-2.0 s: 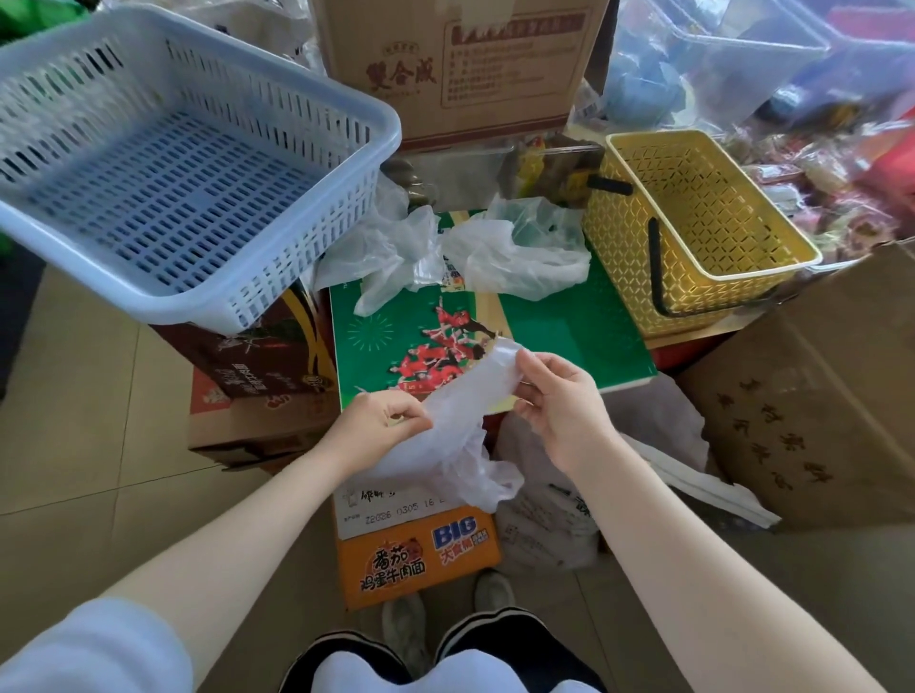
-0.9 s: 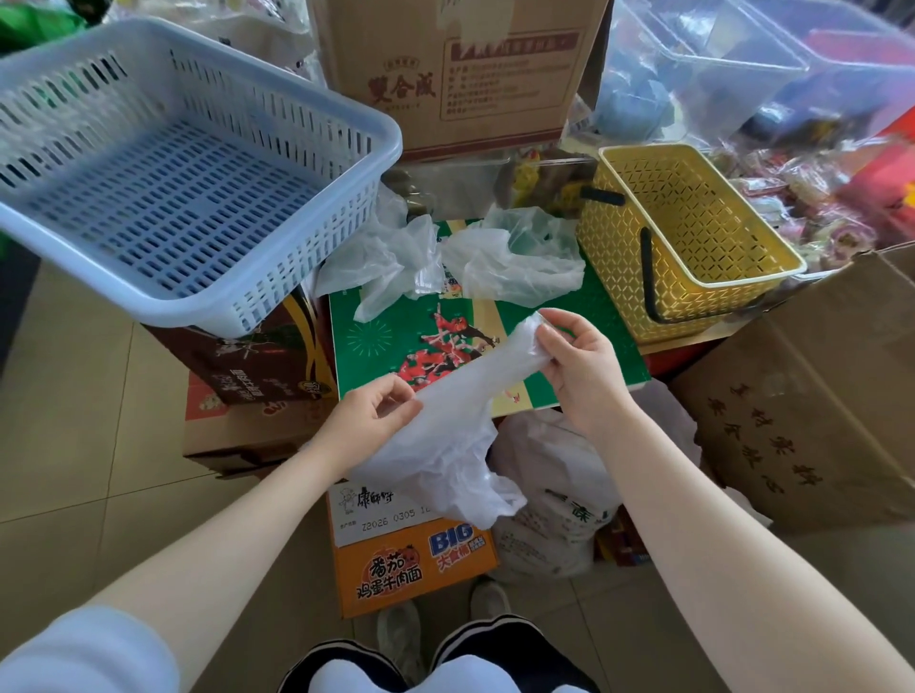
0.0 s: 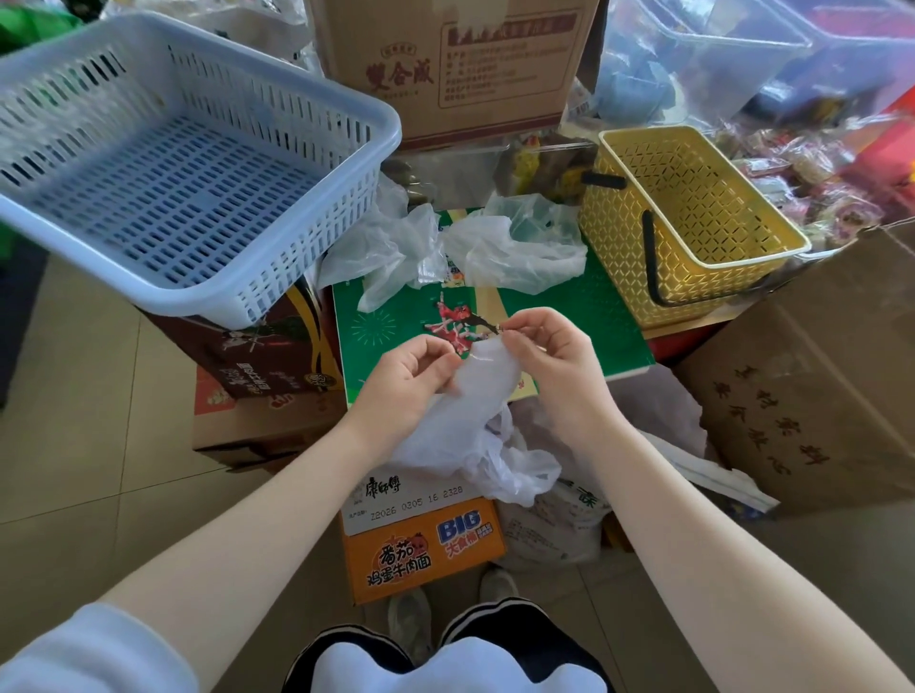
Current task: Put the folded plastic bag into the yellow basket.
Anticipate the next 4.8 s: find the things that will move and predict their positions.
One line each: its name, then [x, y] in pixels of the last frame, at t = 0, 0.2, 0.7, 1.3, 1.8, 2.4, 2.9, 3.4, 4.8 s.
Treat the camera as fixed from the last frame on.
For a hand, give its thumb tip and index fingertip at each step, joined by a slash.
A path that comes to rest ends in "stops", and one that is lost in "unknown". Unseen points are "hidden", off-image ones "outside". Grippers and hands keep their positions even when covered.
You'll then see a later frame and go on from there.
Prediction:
translucent white plastic bag: [465, 421] [460, 429] [428, 417] [413, 427] [422, 437] [412, 428] [412, 389] [433, 415] [507, 395]
left hand: [459, 354]/[462, 363] [473, 371]/[467, 375] [439, 349]/[444, 364] [425, 355]/[427, 383] [418, 372]/[418, 382] [414, 387]/[419, 370] [377, 315]/[382, 308] [439, 356]/[442, 336] [491, 417]/[458, 425]
right hand: [504, 335]/[503, 331] [522, 326]/[520, 322] [494, 366]/[493, 309] [536, 341]/[505, 308] [515, 365]/[460, 378] [501, 373]/[490, 361] [577, 281]/[559, 282] [539, 312]/[533, 329] [588, 260]/[581, 299]

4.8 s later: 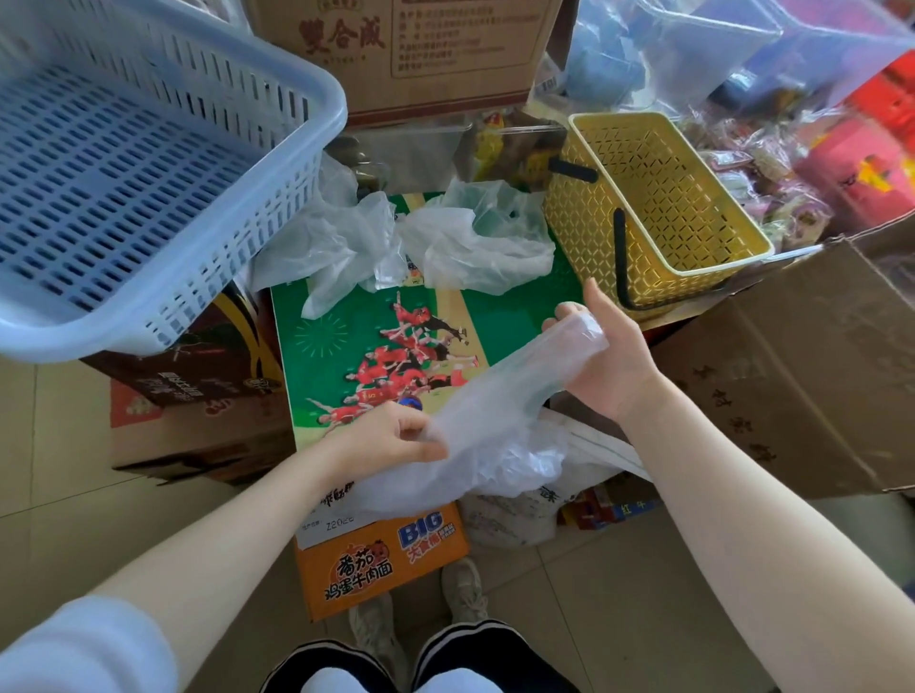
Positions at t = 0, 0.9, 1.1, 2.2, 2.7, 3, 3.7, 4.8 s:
translucent white plastic bag: [479, 429] [473, 460] [494, 442] [447, 401] [399, 333] [391, 336] [412, 326] [445, 333]
left hand: [461, 450]/[423, 460] [496, 413]/[449, 427] [454, 438]/[439, 433] [369, 323]/[328, 346] [376, 343]/[369, 305] [371, 322]/[360, 294] [346, 394]/[357, 346] [499, 393]/[501, 351]
right hand: [569, 280]/[559, 320] [504, 402]/[505, 389] [524, 370]/[526, 366] [532, 333]/[556, 342] [499, 282]/[498, 266] [427, 397]/[449, 333] [562, 339]/[555, 354] [609, 356]/[599, 348]

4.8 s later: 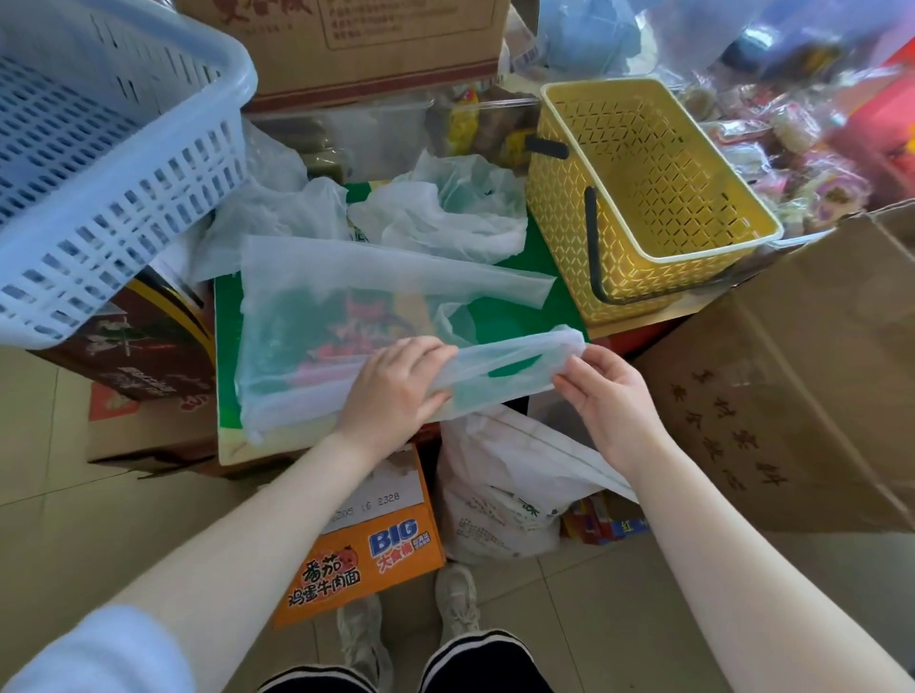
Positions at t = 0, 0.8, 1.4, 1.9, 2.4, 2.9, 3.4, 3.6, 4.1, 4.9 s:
translucent white plastic bag: [379, 329] [419, 363] [403, 362] [387, 368] [395, 356] [388, 366] [373, 357] [371, 367] [362, 364] [370, 388]
left hand: [443, 397]/[445, 350] [406, 378]/[405, 360] [374, 375]/[359, 332] [366, 372]/[319, 303] [320, 342]/[305, 300] [345, 350]/[287, 290] [309, 393]/[301, 350] [282, 416]/[267, 363] [313, 461]/[307, 446] [315, 534]/[299, 469]
right hand: [568, 357]/[558, 348] [579, 356]/[575, 363] [444, 395]/[442, 357] [444, 349]/[467, 309] [327, 342]/[335, 301] [464, 309]/[486, 274] [345, 406]/[358, 367] [398, 381]/[416, 337] [360, 424]/[366, 378] [452, 454]/[433, 435]

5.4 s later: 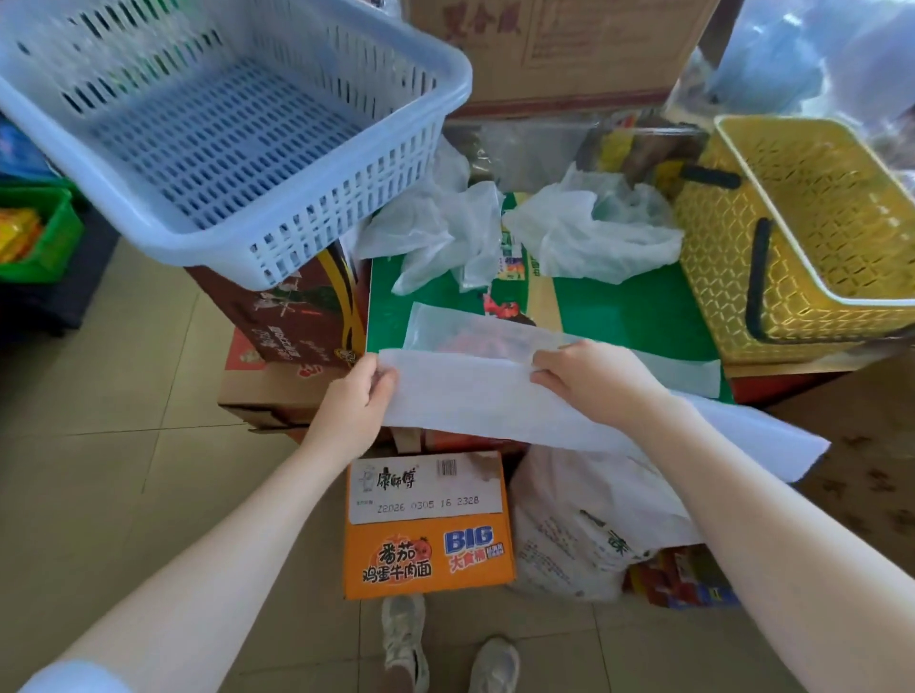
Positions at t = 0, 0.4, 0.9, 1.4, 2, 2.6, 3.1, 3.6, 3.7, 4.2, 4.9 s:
translucent white plastic bag: [515, 389] [498, 369] [514, 373] [516, 370] [545, 378] [545, 378] [542, 375] [522, 371] [527, 374] [544, 377] [557, 399]
left hand: [395, 367]/[395, 379] [413, 328]/[403, 332] [493, 360]/[482, 324] [501, 371]/[480, 311] [574, 374]/[554, 324] [553, 347]/[518, 309] [467, 352]/[467, 310] [491, 379]/[460, 306] [492, 383]/[459, 306] [508, 366]/[476, 343] [570, 390]/[550, 342]
right hand: [528, 361]/[535, 362] [537, 323]/[541, 330] [538, 329]/[544, 332] [543, 325]/[548, 329] [608, 350]/[624, 354] [700, 388]/[706, 342] [463, 342]/[475, 308] [579, 372]/[600, 346] [606, 378]/[628, 358] [613, 351]/[628, 326] [627, 419]/[653, 421]

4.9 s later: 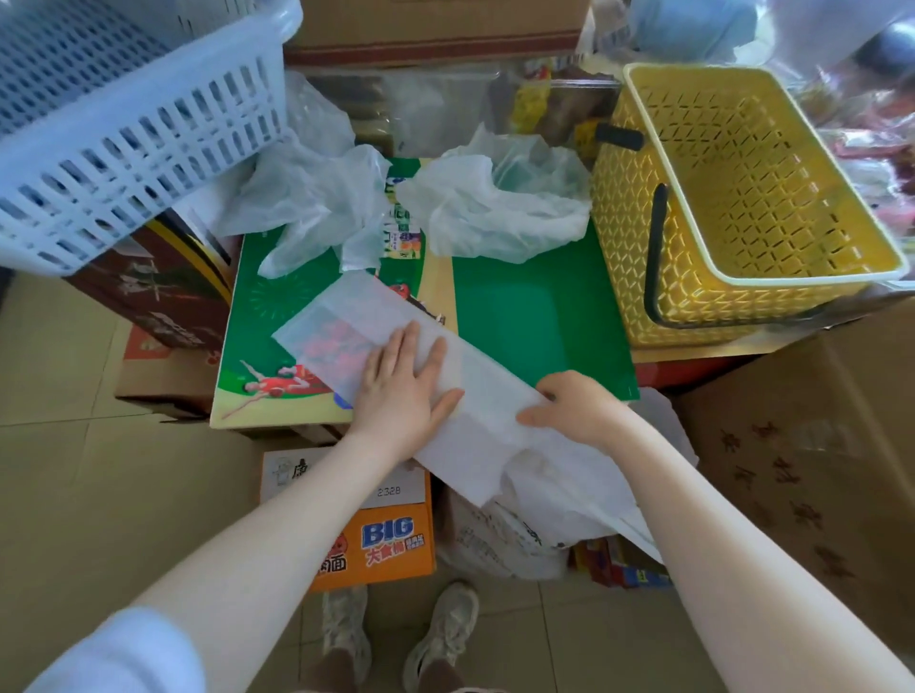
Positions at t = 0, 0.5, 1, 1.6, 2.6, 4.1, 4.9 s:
translucent white plastic bag: [443, 393] [495, 386] [464, 352] [455, 356] [457, 337] [450, 338] [442, 351]
left hand: [457, 383]/[440, 328] [517, 412]/[523, 350] [437, 361]/[446, 359] [437, 343]/[447, 319] [496, 402]/[482, 325] [472, 452]/[465, 375] [415, 407]/[430, 385]
right hand: [519, 414]/[544, 416] [581, 433]/[559, 434] [513, 326]/[534, 354] [505, 306]/[516, 335] [526, 348]/[538, 377] [495, 356]/[503, 313] [497, 411]/[495, 393]

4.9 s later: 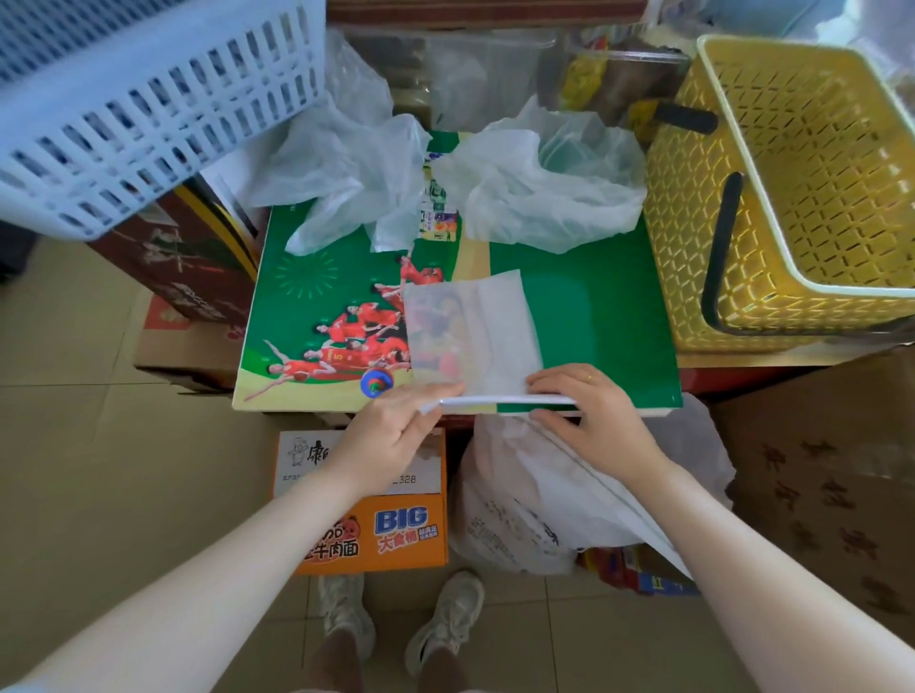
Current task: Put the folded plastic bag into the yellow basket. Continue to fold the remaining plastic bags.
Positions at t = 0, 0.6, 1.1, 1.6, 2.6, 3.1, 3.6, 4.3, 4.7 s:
translucent white plastic bag: [475, 343] [468, 335] [465, 334] [471, 328] [475, 328] [451, 365] [514, 371] [759, 210] [776, 244]
left hand: [446, 401]/[461, 378] [411, 328]/[404, 348] [410, 307]/[398, 319] [438, 336]/[442, 310] [488, 330]/[488, 277] [441, 415]/[423, 319] [508, 319]/[482, 326] [641, 255]/[642, 261] [591, 198]/[599, 138]
right hand: [529, 409]/[527, 390] [518, 313]/[533, 344] [522, 303]/[528, 328] [524, 291]/[532, 316] [488, 325]/[496, 278] [478, 354]/[494, 328] [532, 393]/[548, 414] [779, 228]/[774, 240] [796, 147]/[769, 153]

